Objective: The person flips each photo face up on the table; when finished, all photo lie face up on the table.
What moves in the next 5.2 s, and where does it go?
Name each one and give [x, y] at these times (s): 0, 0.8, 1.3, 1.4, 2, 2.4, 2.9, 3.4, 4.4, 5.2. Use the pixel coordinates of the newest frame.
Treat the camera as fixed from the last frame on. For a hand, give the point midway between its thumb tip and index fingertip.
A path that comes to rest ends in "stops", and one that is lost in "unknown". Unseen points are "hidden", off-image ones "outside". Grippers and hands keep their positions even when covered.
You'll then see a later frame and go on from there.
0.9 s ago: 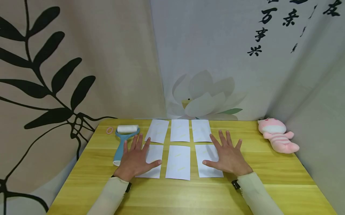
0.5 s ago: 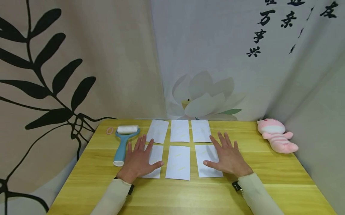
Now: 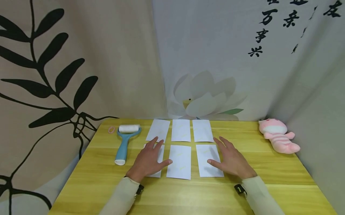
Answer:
family portrait photo: [209, 160] [209, 160] [209, 160] [209, 160] [210, 160] [210, 160] [210, 159] [210, 157] [209, 152] [211, 155]
left hand: [164, 150] [186, 155] [200, 163] [201, 163] [200, 162] [200, 160] [200, 161] [201, 158] [212, 158] [197, 155]
right hand: [207, 149] [211, 152] [212, 156] [212, 156] [209, 165] [210, 165] [210, 165] [208, 155] [208, 152] [213, 151]

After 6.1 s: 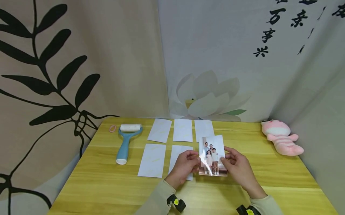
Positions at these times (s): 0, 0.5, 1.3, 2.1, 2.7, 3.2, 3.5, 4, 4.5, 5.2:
left hand: [197, 156] [197, 157] [198, 159] [187, 156] [173, 155] [172, 156] [173, 158] [171, 156] [171, 158] [173, 155]
right hand: [218, 152] [219, 155] [217, 160] [208, 155] [190, 157] [185, 162] [183, 168] [182, 170] [182, 169] [180, 163]

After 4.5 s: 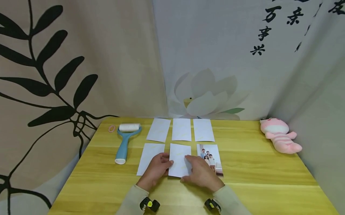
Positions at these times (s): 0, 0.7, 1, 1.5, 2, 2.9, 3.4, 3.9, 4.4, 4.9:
dog photo with autumn leaves: [180, 160] [179, 158] [178, 156] [184, 152] [184, 152] [182, 154] [183, 155] stops
left hand: [169, 157] [171, 155] [174, 151] [185, 153] [186, 155] [169, 153] [169, 154] [169, 156] stops
right hand: [180, 167] [178, 162] [178, 157] [180, 149] [182, 151] [186, 151] [189, 151] [190, 155] stops

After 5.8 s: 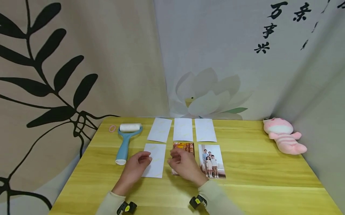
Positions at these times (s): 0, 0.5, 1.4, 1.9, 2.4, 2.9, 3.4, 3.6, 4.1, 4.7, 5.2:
family portrait photo: [153, 160] [153, 160] [153, 160] [151, 159] [151, 159] [151, 157] [158, 156] [162, 158] [166, 155] [167, 155] [164, 156]
left hand: [148, 155] [142, 155] [143, 157] [140, 155] [142, 157] [143, 154] [156, 153] [161, 154] [169, 158] [155, 153] [152, 156]
right hand: [166, 156] [155, 160] [153, 169] [154, 169] [154, 169] [152, 164] [158, 153] [160, 150] [164, 155] stops

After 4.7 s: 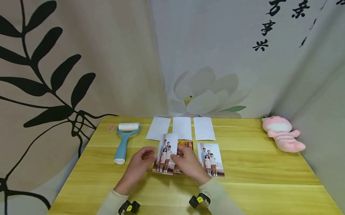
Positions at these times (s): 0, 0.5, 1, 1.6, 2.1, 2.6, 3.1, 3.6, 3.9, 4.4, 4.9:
family portrait photo: [165, 154] [162, 155] [156, 153] [150, 156] stops
left hand: [153, 152] [151, 155] [142, 155] [136, 156] [136, 158] [136, 157] [154, 150] [173, 141] [184, 136] [190, 131] [194, 130]
right hand: [167, 153] [165, 153] [166, 150] [157, 158] [157, 158] [158, 156] [169, 153] [185, 145] [194, 139] [203, 133] [206, 134]

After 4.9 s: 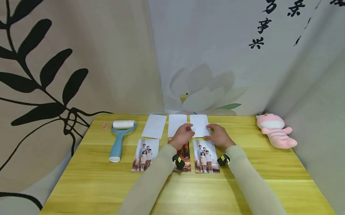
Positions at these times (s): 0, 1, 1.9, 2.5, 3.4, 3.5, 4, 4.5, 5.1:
photo of man in dark sweater: [200, 126] [200, 123] [200, 120] [201, 126] [201, 137] [201, 137] [200, 130] [201, 127] [199, 126]
left hand: [190, 128] [192, 128] [199, 131] [203, 140] [186, 145] [186, 146] [186, 139] [188, 134] [187, 132]
right hand: [202, 132] [201, 130] [198, 124] [202, 132] [204, 141] [204, 141] [207, 138] [207, 137] [206, 133]

